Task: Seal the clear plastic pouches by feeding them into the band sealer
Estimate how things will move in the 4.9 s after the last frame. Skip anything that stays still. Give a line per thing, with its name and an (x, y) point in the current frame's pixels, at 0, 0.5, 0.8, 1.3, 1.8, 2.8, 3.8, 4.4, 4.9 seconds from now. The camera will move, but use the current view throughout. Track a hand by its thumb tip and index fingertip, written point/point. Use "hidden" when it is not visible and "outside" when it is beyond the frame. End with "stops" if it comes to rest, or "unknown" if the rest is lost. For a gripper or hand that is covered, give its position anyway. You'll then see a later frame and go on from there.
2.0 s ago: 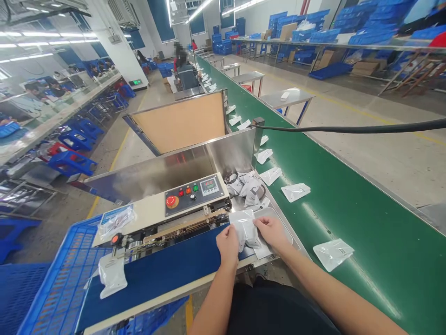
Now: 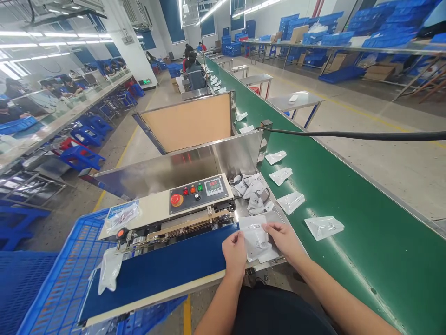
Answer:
clear plastic pouch: (255, 237) (226, 232) (204, 240) (204, 240) (204, 240) hidden hidden hidden hidden
clear plastic pouch: (324, 227) (324, 227) (328, 237) (287, 220) (256, 232) (192, 239) (113, 271) hidden hidden
clear plastic pouch: (291, 202) (291, 202) (291, 202) (291, 202) (291, 202) (324, 247) (239, 228) (202, 237) (166, 252)
clear plastic pouch: (281, 175) (281, 175) (281, 175) (281, 175) (281, 175) (281, 175) (281, 175) (280, 198) (280, 223)
left hand: (243, 230)/(245, 232) (216, 227)/(216, 229) (191, 242)/(188, 240) (271, 231)/(268, 223) (243, 226)/(242, 228) (198, 241)/(198, 238) (230, 222)/(232, 227) (197, 246)/(198, 243) (267, 229)/(266, 226)
right hand: (261, 225)/(263, 232) (239, 213)/(240, 219) (328, 213)/(334, 220) (294, 223)/(295, 228) (261, 221)/(262, 229) (326, 234)/(328, 238) (243, 217)/(247, 223) unknown

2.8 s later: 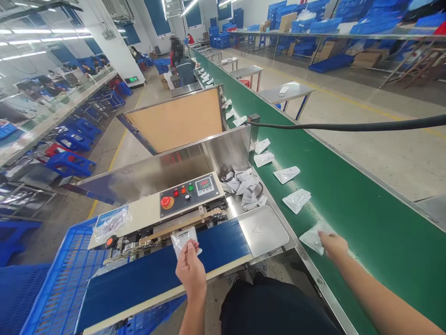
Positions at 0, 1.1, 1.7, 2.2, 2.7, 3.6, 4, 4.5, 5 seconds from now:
clear plastic pouch: (185, 242) (102, 283) hidden hidden hidden hidden hidden hidden hidden
clear plastic pouch: (315, 238) (231, 227) (193, 239) (156, 258) (156, 258) hidden hidden hidden hidden
clear plastic pouch: (297, 200) (297, 200) (280, 213) (268, 222) (239, 226) (186, 239) (157, 257) stops
clear plastic pouch: (286, 174) (286, 174) (286, 174) (286, 174) (286, 174) (326, 219) (264, 209) (244, 227) (247, 232)
left hand: (191, 243)/(192, 240) (223, 221)/(226, 225) (191, 248)/(192, 245) (259, 226)/(258, 222) (232, 220)/(235, 224) (184, 249)/(187, 248) (252, 219)/(250, 213) (239, 222)/(239, 221) (238, 225)/(241, 226)
right hand: (318, 224)/(320, 228) (237, 215)/(241, 220) unknown

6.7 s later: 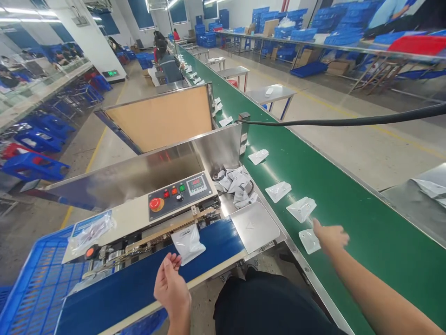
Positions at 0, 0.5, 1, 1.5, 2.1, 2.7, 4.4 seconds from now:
clear plastic pouch: (310, 240) (264, 216) (235, 226) (221, 224) (181, 242) (133, 275) hidden
clear plastic pouch: (301, 208) (301, 208) (301, 208) (301, 208) (286, 216) (262, 228) (178, 246)
clear plastic pouch: (278, 191) (278, 191) (278, 191) (278, 191) (278, 191) (278, 191) (329, 268)
left hand: (168, 257)/(170, 255) (253, 221)/(250, 213) (232, 225)/(234, 224) (214, 220)/(215, 224) (173, 250)/(176, 248) (249, 225)/(249, 220) (176, 257)/(179, 252)
right hand: (309, 209)/(317, 215) (278, 212)/(281, 217) (240, 224)/(239, 228) (229, 214)/(232, 218) unknown

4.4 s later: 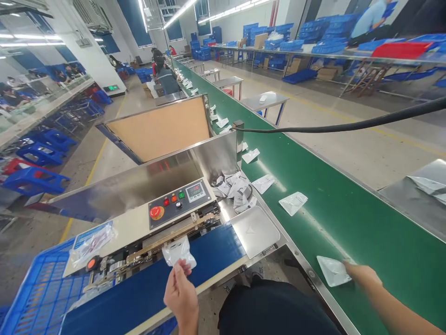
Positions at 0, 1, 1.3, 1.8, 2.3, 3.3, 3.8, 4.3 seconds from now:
clear plastic pouch: (178, 253) (63, 328) (63, 328) hidden hidden hidden hidden hidden
clear plastic pouch: (333, 271) (239, 242) (229, 230) (205, 241) outside outside outside hidden
clear plastic pouch: (293, 202) (293, 202) (293, 202) (293, 202) (273, 216) (237, 243) (201, 246) (166, 260)
left hand: (177, 266)/(181, 261) (232, 233)/(234, 236) (223, 223)/(226, 228) (195, 242)/(194, 242) (194, 260)/(194, 256) (229, 226)/(230, 229) (199, 236)/(199, 237) (183, 261)/(185, 259)
right hand: (336, 245)/(343, 254) (243, 231)/(246, 236) (238, 217)/(244, 222) (225, 214)/(228, 219) unknown

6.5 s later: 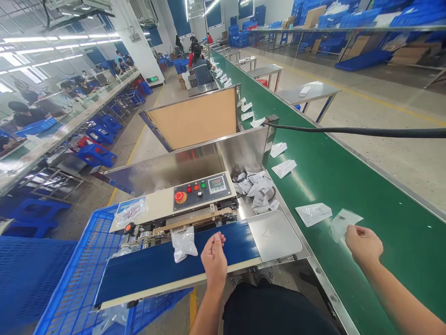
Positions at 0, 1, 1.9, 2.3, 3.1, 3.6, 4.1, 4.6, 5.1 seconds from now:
clear plastic pouch: (344, 224) (244, 227) (183, 242) (183, 242) (183, 242) hidden hidden hidden hidden
clear plastic pouch: (314, 214) (314, 214) (340, 241) (278, 219) (236, 229) (202, 239) (99, 267) stops
clear plastic pouch: hidden hidden hidden hidden hidden (262, 203) (272, 199) (260, 234) (254, 228)
left hand: (218, 235)/(221, 233) (235, 218)/(238, 225) (204, 232)/(206, 230) (265, 223)/(266, 222) (230, 219)/(233, 227) (197, 244)/(200, 241) (245, 229)/(244, 222) (251, 228)/(252, 225) (243, 226)/(246, 229)
right hand: (349, 223)/(347, 225) (253, 217)/(256, 223) (347, 227)/(351, 241) (278, 224)/(278, 225) (242, 215)/(245, 221) (271, 200)/(281, 205) (283, 198)/(285, 201) (264, 229)/(261, 228) (267, 222)/(266, 225)

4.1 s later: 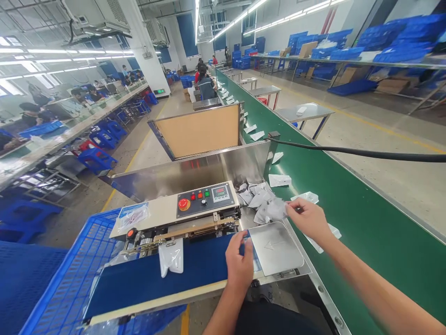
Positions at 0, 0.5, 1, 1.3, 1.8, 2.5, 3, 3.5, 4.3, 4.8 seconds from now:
clear plastic pouch: (326, 235) (326, 235) (326, 235) (326, 235) (326, 235) (326, 235) (326, 235) (375, 303) (260, 226) (236, 224)
clear plastic pouch: (275, 209) (264, 244) (259, 237) (259, 237) (278, 250) (257, 241) (224, 241) (190, 248) stops
left hand: (249, 239)/(247, 231) (255, 238)/(255, 236) (247, 236)/(249, 239) (243, 231)/(245, 238) (260, 242)/(260, 234) (246, 229)/(247, 234) (209, 236)/(209, 237) (224, 239)/(225, 240) (249, 232)/(252, 238) (225, 231)/(228, 238)
right hand: (286, 209)/(288, 212) (268, 239)/(265, 239) (271, 232)/(269, 236) (269, 226)/(272, 235) (286, 242)/(284, 245) (265, 228)/(267, 237) (253, 222)/(252, 230) (386, 285)/(383, 291) (262, 231)/(263, 239) (242, 224)/(244, 231)

